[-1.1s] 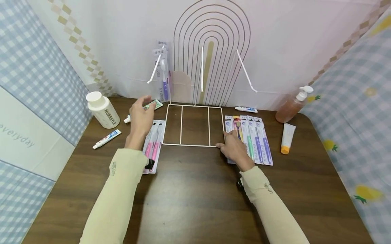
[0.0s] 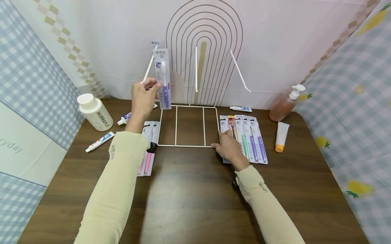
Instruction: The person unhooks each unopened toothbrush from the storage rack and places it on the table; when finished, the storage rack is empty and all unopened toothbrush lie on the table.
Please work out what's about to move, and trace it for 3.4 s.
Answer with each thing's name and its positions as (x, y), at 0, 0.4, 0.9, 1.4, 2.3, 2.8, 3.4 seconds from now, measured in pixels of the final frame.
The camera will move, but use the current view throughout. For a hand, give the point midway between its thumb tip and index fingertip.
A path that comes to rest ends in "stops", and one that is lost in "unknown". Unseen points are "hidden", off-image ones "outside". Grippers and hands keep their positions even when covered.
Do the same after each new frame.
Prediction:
packaged purple toothbrush: (163, 79) (169, 98) (145, 130) (136, 147) (135, 150) stops
left hand: (162, 84) (166, 100) (146, 125) (135, 139) (135, 145) (144, 120) (159, 72)

